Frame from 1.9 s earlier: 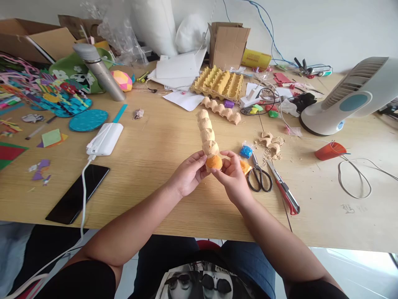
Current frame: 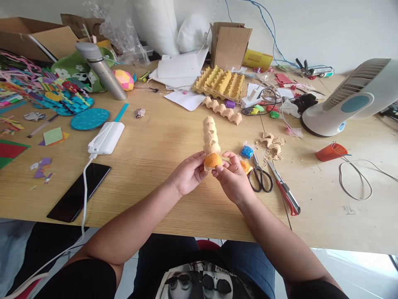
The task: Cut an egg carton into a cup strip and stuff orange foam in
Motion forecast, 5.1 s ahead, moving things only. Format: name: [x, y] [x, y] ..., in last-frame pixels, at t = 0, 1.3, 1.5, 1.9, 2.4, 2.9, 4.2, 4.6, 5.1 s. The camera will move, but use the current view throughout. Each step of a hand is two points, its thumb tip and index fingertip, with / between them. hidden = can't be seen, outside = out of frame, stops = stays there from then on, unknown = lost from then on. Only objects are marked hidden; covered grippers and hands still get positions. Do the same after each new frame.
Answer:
beige egg carton strip with orange tip: [211, 144] [216, 139] [214, 142] [213, 139] [215, 136] [217, 138] [214, 137] stops
left hand: [208, 152]/[212, 154] [212, 162]/[214, 144] [211, 160]/[216, 147] [215, 167]/[215, 146] [209, 161]/[214, 145] [213, 163]/[216, 148] [208, 154]/[217, 151] [211, 160]/[214, 153] [214, 167]/[214, 155]
right hand: [218, 165]/[224, 157] [225, 160]/[227, 155] [226, 159]/[228, 154] [226, 160]/[227, 155] [225, 162]/[225, 156] [223, 163]/[228, 160] [218, 166]/[224, 161] [221, 164]/[224, 161] [217, 165]/[223, 164]

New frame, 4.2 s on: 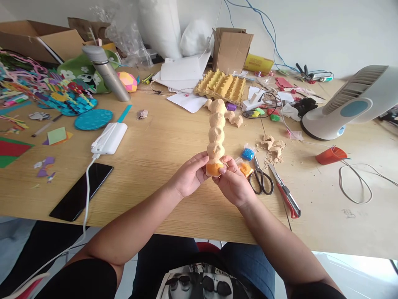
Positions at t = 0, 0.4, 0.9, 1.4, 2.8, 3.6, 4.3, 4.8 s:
left hand: [210, 156]/[218, 153] [213, 161]/[215, 155] [216, 168]/[216, 156] [216, 169]/[216, 158] [217, 167]/[217, 151] [211, 157]/[219, 152] [212, 158]/[218, 152] [207, 153]/[215, 153]
right hand: [220, 167]/[225, 162] [222, 166]/[225, 163] [219, 167]/[225, 165] [218, 168]/[226, 166] [227, 159]/[228, 164] [225, 162]/[230, 162] [223, 165]/[228, 162] [225, 160]/[228, 164]

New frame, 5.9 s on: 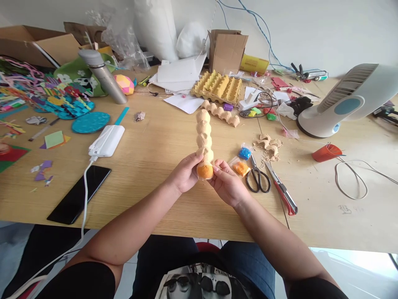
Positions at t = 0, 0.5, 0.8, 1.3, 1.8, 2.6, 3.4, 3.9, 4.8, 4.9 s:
beige egg carton strip with orange tip: [204, 144] [202, 142] [203, 146] [208, 142] [224, 152] [211, 162] [212, 163] [211, 165] [207, 177] [207, 177]
left hand: [203, 153]/[207, 157] [199, 149]/[202, 154] [201, 149]/[204, 156] [201, 150]/[206, 157] [214, 163]/[217, 163] [208, 158]/[214, 162] [210, 160]/[216, 166] [208, 158]/[215, 165] [205, 153]/[213, 160] [206, 153]/[213, 162]
right hand: [214, 167]/[218, 167] [212, 168]/[216, 168] [211, 169]/[215, 168] [211, 168]/[214, 168] [230, 153]/[226, 156] [219, 160]/[218, 165] stops

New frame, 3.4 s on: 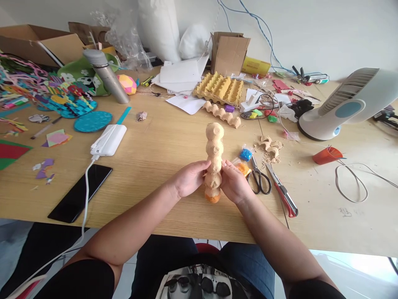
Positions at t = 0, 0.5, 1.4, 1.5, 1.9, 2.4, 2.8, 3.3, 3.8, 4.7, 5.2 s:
beige egg carton strip with orange tip: [214, 164] [213, 165] [209, 178] [209, 178] [211, 178] [215, 175] [218, 172] [207, 164] stops
small bag of orange foam clay: [242, 168] [242, 168] [242, 168] [242, 168] [242, 168] [242, 168] [242, 168] [238, 167] [238, 157] [223, 166] [224, 167]
left hand: [211, 160]/[217, 167] [210, 158]/[217, 166] [207, 154]/[214, 161] [207, 154]/[214, 162] [208, 155]/[216, 163] [209, 156]/[213, 156] [217, 173]/[210, 148] [210, 162]/[206, 150] [196, 152]/[198, 143] [209, 161]/[211, 158] [209, 163]/[209, 163]
right hand: [221, 161]/[220, 166] [220, 161]/[218, 164] [220, 161]/[218, 165] [220, 162]/[218, 167] [220, 160]/[218, 165] [224, 157]/[222, 162] [225, 156]/[223, 156] [235, 166]/[239, 159] [231, 160]/[238, 155] [210, 171]/[214, 158] [212, 169]/[212, 162]

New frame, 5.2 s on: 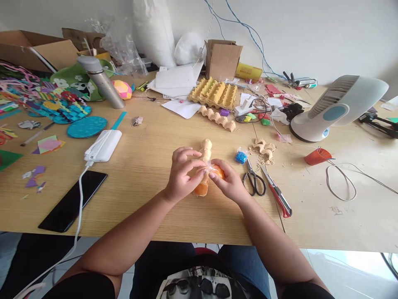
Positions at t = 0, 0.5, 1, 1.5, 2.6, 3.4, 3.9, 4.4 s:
left hand: [204, 166]/[205, 167] [205, 169]/[207, 170] [201, 165]/[209, 165] [207, 170]/[210, 162] [210, 175]/[207, 173] [196, 159]/[196, 158] [203, 163]/[207, 162] [207, 167]/[204, 170]
right hand: [207, 173]/[208, 165] [207, 174]/[207, 165] [208, 175]/[208, 162] [210, 173]/[211, 163] [211, 175]/[213, 174] [218, 167]/[215, 166] [222, 165]/[216, 161] [214, 170]/[210, 168]

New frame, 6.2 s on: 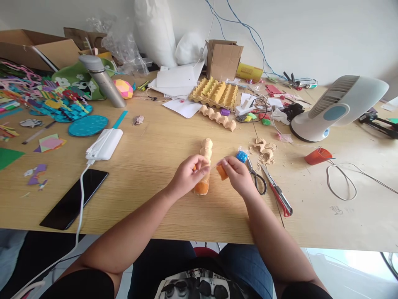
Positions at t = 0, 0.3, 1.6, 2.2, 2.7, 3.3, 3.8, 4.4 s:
beige egg carton strip with orange tip: [205, 165] [205, 165] [212, 158] [210, 160] [210, 157] [212, 153] [210, 155] [208, 156]
small bag of orange foam clay: [222, 170] hidden [241, 171] stops
small pinch of orange foam clay: hidden [191, 156] [204, 159] [205, 160] [210, 164] stops
left hand: [209, 166]/[207, 166] [196, 157]/[194, 151] [205, 161]/[203, 157] [206, 161]/[204, 158] [210, 167]/[209, 164] [210, 165]/[207, 160] [209, 162]/[202, 156] [209, 163]/[204, 150]
right hand: [221, 159]/[219, 167] [235, 162]/[232, 164] [218, 164]/[222, 164] [215, 165]/[220, 165] [215, 166]/[220, 167] [215, 167]/[220, 168] [215, 167]/[219, 169] [216, 166]/[219, 165]

